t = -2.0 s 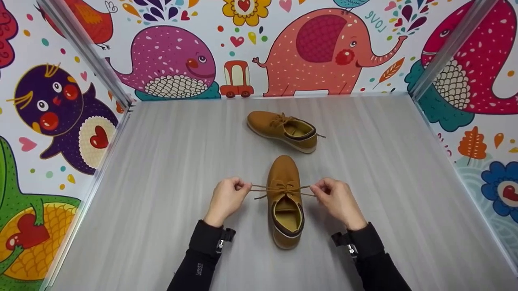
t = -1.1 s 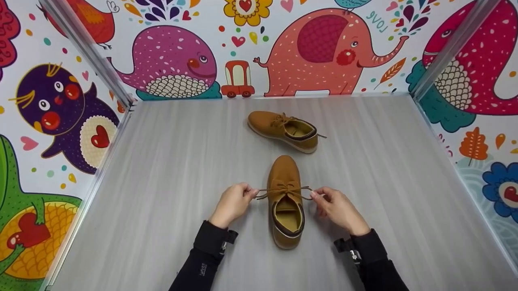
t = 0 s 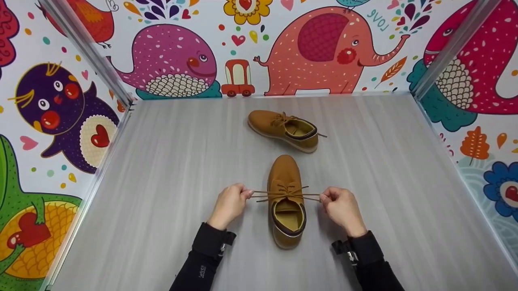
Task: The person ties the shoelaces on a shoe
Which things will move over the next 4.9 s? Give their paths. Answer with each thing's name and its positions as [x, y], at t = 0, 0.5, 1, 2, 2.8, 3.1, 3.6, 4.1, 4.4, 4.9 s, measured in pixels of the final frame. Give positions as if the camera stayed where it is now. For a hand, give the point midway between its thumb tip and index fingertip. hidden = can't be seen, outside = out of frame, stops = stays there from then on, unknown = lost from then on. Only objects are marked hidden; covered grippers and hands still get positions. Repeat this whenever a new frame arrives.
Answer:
tan lace-up shoe: [287, 201] [286, 202] [286, 202] [274, 190] [240, 153] [238, 142] stops
tan lace-up shoe: [284, 130] [284, 130] [284, 130] [284, 130] [284, 130] [284, 130] [284, 130] [284, 130] [285, 130] [292, 140]
left hand: [249, 199] [250, 201] [258, 207] [270, 208] [235, 166] [233, 155] [231, 151] [272, 157] [284, 145] [288, 147]
right hand: [320, 203] [321, 206] [315, 207] [286, 213] [249, 170] [244, 159] [248, 154] [308, 122] [309, 132] [306, 147]

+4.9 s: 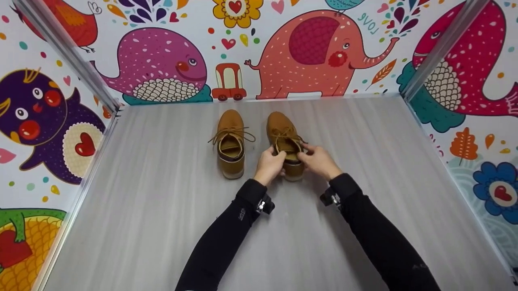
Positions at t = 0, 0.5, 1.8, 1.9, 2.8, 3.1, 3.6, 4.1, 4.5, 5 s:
tan lace-up shoe: [286, 145] [289, 172] [293, 203] stops
left hand: [282, 152] [283, 180] [278, 198] [279, 199] [251, 190] [231, 195] [249, 188] [275, 194] [267, 178] [249, 149]
right hand: [300, 152] [303, 183] [307, 194] [303, 196] [325, 192] [355, 187] [335, 191] [311, 201] [306, 197] [311, 198]

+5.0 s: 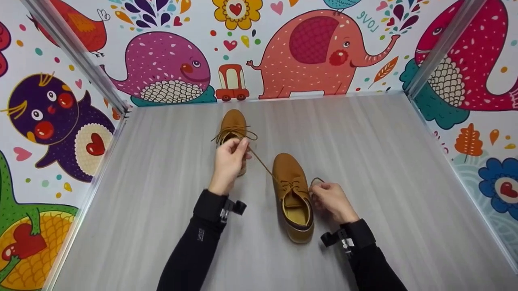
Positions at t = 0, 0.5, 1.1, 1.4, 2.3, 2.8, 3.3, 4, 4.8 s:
left hand: [249, 146] [301, 133] [314, 148] [289, 152] [258, 177] [280, 172] [285, 179] [264, 195] [284, 184]
right hand: [311, 194] [331, 184] [339, 182] [343, 181] [271, 157] [305, 177] [319, 186] [356, 180] [314, 183]

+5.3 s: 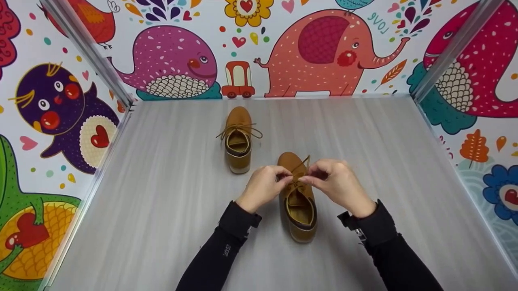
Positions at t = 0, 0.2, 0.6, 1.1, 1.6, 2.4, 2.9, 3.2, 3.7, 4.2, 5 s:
left hand: [292, 182] [292, 183] [289, 188] [290, 189] [284, 190] [271, 193] [284, 195] [284, 194] [281, 193] [269, 200] [277, 174]

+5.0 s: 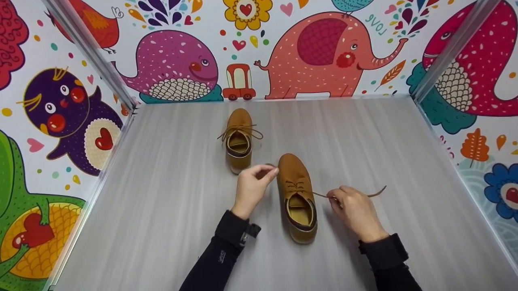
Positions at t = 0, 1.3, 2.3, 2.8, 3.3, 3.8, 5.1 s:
left hand: [277, 173] [294, 179] [285, 181] [282, 181] [285, 185] [285, 185] [271, 190]
right hand: [330, 201] [331, 184] [340, 180] [341, 181] [330, 165] [272, 158] [291, 190]

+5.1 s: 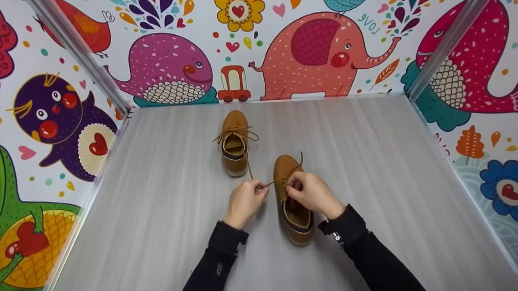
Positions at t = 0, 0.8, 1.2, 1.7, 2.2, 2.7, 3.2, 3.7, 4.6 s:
left hand: [267, 192] [265, 217] [261, 227] [260, 214] [279, 199] [287, 201] [276, 191] [282, 196] [287, 196]
right hand: [288, 192] [292, 185] [291, 185] [292, 184] [290, 181] [291, 181] [291, 183] [291, 182] [289, 186]

